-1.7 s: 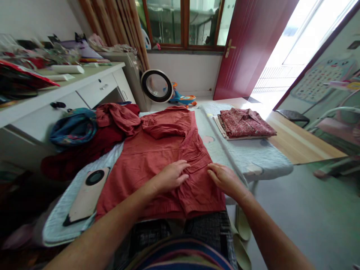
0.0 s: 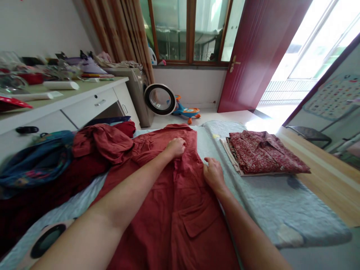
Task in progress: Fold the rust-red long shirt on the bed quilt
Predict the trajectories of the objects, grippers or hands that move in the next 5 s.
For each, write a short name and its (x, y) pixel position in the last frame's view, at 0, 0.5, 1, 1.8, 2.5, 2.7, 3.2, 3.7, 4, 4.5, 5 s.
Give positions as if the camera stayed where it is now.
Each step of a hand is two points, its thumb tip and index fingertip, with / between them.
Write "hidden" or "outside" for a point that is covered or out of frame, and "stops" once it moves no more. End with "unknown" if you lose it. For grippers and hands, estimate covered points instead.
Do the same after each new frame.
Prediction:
rust-red long shirt: (160, 184) (170, 179) (173, 177) (176, 172) (174, 176) (175, 178) (172, 177) (175, 177) (175, 177) (172, 179) (179, 176)
left hand: (184, 148)/(186, 147) (192, 135)/(191, 133) (198, 132)/(194, 131) (193, 129)/(195, 127) (203, 142)/(197, 136) (203, 139)/(197, 133) (203, 143)/(198, 137) (204, 139)/(198, 133) (204, 138)/(199, 133) (210, 155)/(203, 145) (208, 141)/(202, 134)
right hand: (205, 165)/(202, 161) (200, 166)/(201, 165) (200, 166)/(201, 166) (205, 164)/(204, 166) (205, 165)/(204, 167) (205, 165)/(204, 167) (205, 166)/(203, 158) (195, 169)/(193, 160) (196, 168)/(194, 161) (202, 166)/(200, 171) (202, 166)/(200, 170)

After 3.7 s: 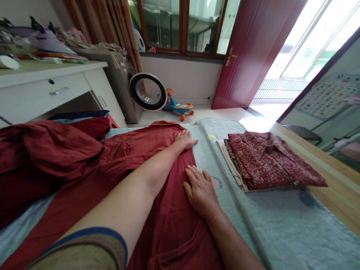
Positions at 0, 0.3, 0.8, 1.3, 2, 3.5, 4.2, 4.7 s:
rust-red long shirt: (160, 191) (160, 191) (154, 196) (165, 191) (134, 200) (110, 251) (118, 245) (115, 247)
left hand: (198, 141)/(190, 132) (198, 139)/(192, 132) (205, 161)/(196, 147) (202, 142)/(195, 134) (196, 164)/(191, 151) (182, 257)/(181, 250) (189, 262)/(193, 248) outside/(185, 258)
right hand: (186, 182)/(184, 169) (187, 180)/(184, 171) (195, 180)/(192, 186) (195, 180)/(192, 185) (191, 185)/(186, 176) (198, 243)/(197, 210) (210, 237)/(196, 223) (209, 240)/(196, 216)

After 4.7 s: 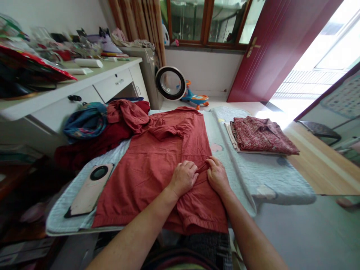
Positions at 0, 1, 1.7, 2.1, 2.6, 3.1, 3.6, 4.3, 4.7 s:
left hand: (197, 175)/(197, 172) (200, 171)/(195, 172) (187, 167)/(191, 166) (196, 183)/(200, 178) (194, 190)/(198, 180) (195, 192)/(197, 175) (200, 215)/(198, 179) (197, 224)/(197, 189) (140, 182)/(140, 167)
right hand: (211, 169)/(204, 159) (211, 168)/(206, 159) (204, 171)/(207, 159) (201, 177)/(196, 170) (207, 174)/(208, 162) (200, 177)/(202, 163) (202, 184)/(201, 170) (196, 194)/(194, 179) (191, 186)/(189, 175)

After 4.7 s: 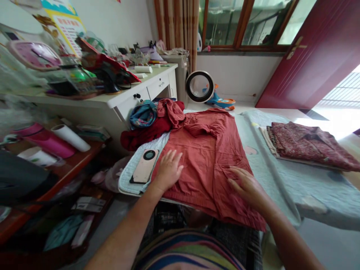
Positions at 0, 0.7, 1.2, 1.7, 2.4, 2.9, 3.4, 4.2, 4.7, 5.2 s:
rust-red long shirt: (202, 156) (202, 153) (207, 150) (209, 150) stops
left hand: (182, 168)/(182, 155) (166, 161)/(169, 153) (179, 149)/(181, 143) (178, 163)/(174, 154) (183, 160)/(187, 157) (195, 166)/(191, 148) (184, 159)/(188, 147) (187, 165)/(190, 158) (184, 159)/(190, 155) (183, 158)/(189, 155)
right hand: (228, 179)/(225, 170) (179, 172)/(176, 158) (188, 163)/(188, 146) (194, 155)/(196, 153) (195, 158)/(194, 152) (197, 154)/(194, 151) (201, 157)/(196, 156) (191, 166)/(188, 162) (191, 161)/(188, 163) (193, 162)/(189, 160)

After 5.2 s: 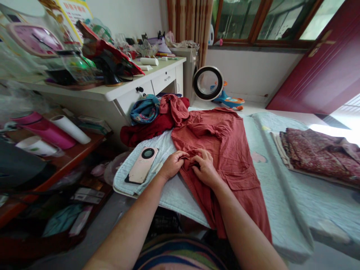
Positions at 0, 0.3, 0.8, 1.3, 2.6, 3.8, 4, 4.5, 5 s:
left hand: (183, 160)/(190, 157) (183, 159)/(190, 157) (183, 158)/(189, 152) (187, 150)/(189, 148) stops
right hand: (194, 166)/(190, 163) (192, 166)/(189, 167) (190, 167)/(190, 166) (193, 166)/(190, 167) (193, 167)/(193, 169) (194, 172)/(194, 173) (189, 167)/(191, 167) (193, 176)/(192, 177) (190, 172)/(188, 173)

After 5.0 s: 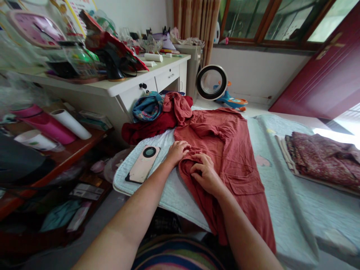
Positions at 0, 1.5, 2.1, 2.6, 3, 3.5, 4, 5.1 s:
left hand: (188, 151)/(190, 148) (194, 171)/(203, 149) (195, 154)/(200, 152) (199, 149)/(202, 152) (197, 156)/(200, 151) (185, 165)/(189, 158) (189, 178)/(186, 158) (166, 157)/(167, 150)
right hand: (193, 174)/(190, 174) (212, 157)/(210, 152) (209, 157)/(206, 152) (205, 158)/(207, 153) (205, 159)/(204, 151) (196, 168)/(195, 156) (198, 161)/(199, 154) (193, 179)/(178, 170)

